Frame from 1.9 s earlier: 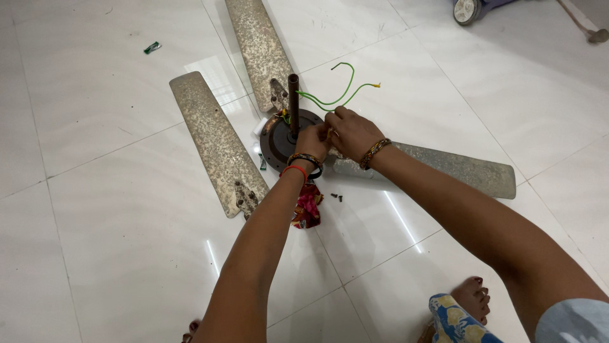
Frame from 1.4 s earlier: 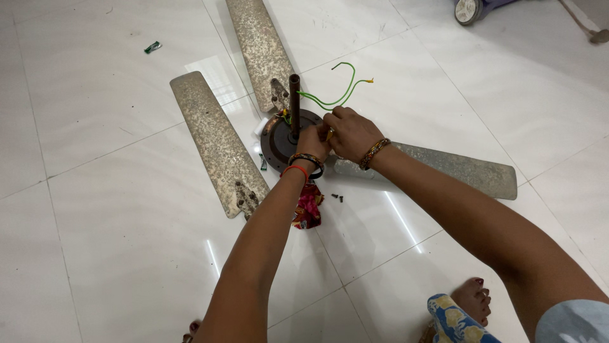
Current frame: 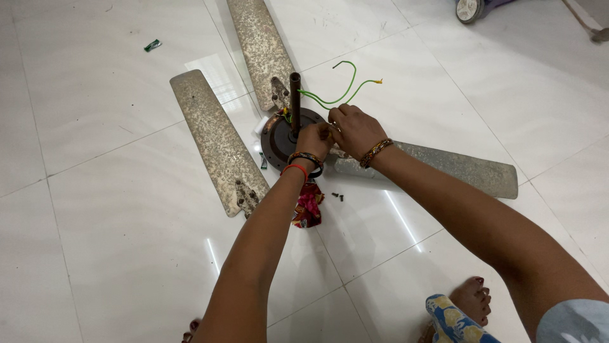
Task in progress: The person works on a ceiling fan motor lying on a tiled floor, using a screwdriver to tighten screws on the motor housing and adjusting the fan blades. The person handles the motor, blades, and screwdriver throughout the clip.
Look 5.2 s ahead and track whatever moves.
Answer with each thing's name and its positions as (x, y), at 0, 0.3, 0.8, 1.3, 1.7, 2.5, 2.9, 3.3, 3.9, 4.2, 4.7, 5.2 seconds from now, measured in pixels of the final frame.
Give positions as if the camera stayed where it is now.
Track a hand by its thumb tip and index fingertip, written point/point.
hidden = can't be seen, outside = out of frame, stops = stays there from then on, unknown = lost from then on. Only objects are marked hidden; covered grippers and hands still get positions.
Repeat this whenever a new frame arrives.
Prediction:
yellow-handled screwdriver: (335, 128) (332, 127) (334, 128) (334, 129) (355, 220) (355, 220) (355, 220) (355, 220) (355, 220) (355, 220) (355, 220) (371, 225)
left hand: (331, 137)/(333, 131) (329, 135)/(330, 128) (331, 138)/(332, 135) (331, 137)/(334, 132) (323, 156)/(331, 145) (317, 168)/(323, 160) (314, 167)/(324, 160) (335, 190)/(343, 182) (337, 192)/(347, 185) (334, 192)/(343, 186) (339, 203)/(347, 199) (349, 231)/(363, 221)
right hand: (331, 129)/(334, 121) (331, 132)/(334, 122) (327, 128)/(334, 122) (332, 131)/(336, 125) (345, 167)/(341, 161) (341, 193)/(325, 168) (342, 198)/(329, 167) (370, 209)/(346, 196) (368, 213)/(349, 200) (365, 215)/(343, 204) (371, 202)/(358, 181) (397, 213)/(379, 189)

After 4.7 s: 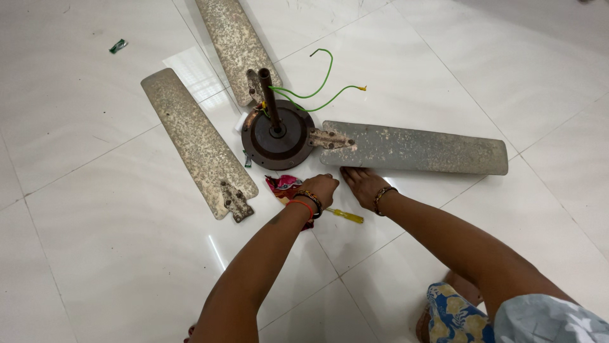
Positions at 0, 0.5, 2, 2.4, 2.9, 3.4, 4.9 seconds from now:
yellow-handled screwdriver: (344, 214) (356, 217) (316, 111) (318, 110) (318, 109) (320, 113) hidden
left hand: (325, 194)/(333, 189) (336, 222)/(350, 210) (316, 121)/(319, 112) (312, 120)/(321, 114) (311, 120)/(317, 112) (310, 123)/(318, 115) (306, 168)/(305, 126)
right hand: (357, 190)/(343, 170) (385, 200)/(364, 177) (316, 115)/(322, 114) (312, 113)/(330, 115) (313, 111)/(331, 118) (311, 113)/(332, 119) (327, 116)/(331, 113)

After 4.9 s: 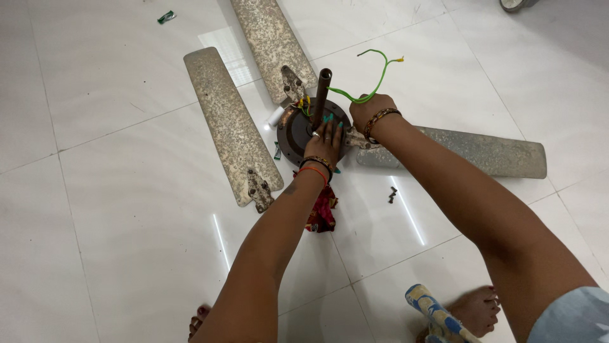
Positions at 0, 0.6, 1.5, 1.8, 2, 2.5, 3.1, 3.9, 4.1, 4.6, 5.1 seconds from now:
left hand: (331, 168)/(337, 127) (331, 150)/(342, 124) (347, 131)/(344, 119) (356, 125)/(351, 127) (355, 125)/(349, 129) (355, 127)/(358, 120) (355, 128)/(357, 121) (351, 128)/(355, 121) (357, 127)/(355, 122) stops
right hand: (362, 121)/(366, 118) (366, 132)/(368, 128) (342, 120)/(335, 99) (339, 101)/(336, 84) (347, 108)/(359, 102) (358, 122)/(368, 115) (364, 124)/(366, 117) (358, 122)/(363, 116) (362, 123)/(364, 115) (360, 120)/(366, 114) (366, 124)/(362, 114)

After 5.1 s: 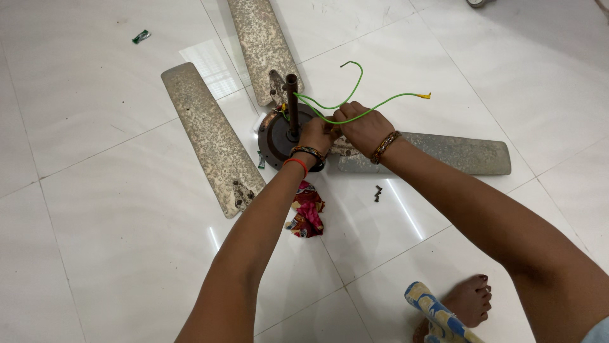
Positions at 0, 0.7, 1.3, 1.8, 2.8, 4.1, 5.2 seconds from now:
left hand: (341, 132)/(341, 126) (337, 131)/(338, 128) (334, 127)/(339, 120) (336, 128)/(341, 121) (329, 130)/(338, 122) (335, 128)/(339, 120) (336, 132)/(336, 129)

